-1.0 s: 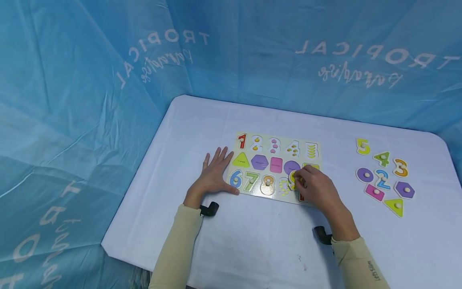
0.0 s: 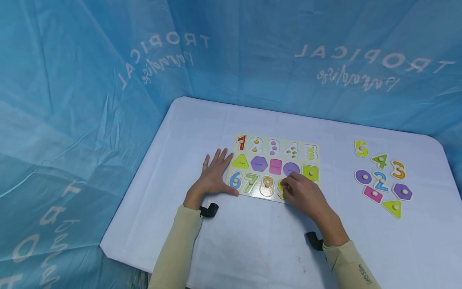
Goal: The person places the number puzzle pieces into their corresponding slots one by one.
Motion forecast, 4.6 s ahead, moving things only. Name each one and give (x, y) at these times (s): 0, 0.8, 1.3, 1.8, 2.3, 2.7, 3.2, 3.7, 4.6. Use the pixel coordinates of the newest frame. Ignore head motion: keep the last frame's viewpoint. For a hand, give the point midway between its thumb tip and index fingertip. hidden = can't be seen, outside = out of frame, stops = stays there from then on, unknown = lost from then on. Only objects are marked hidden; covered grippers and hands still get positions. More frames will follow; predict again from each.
purple circle puzzle piece: (363, 177) (363, 177) (363, 177) (363, 177) (363, 176) (362, 175) (363, 175) (359, 174) (313, 169)
right hand: (284, 188) (284, 187) (299, 180) (323, 176) (344, 176) (360, 178) (364, 179) (361, 177) (313, 171)

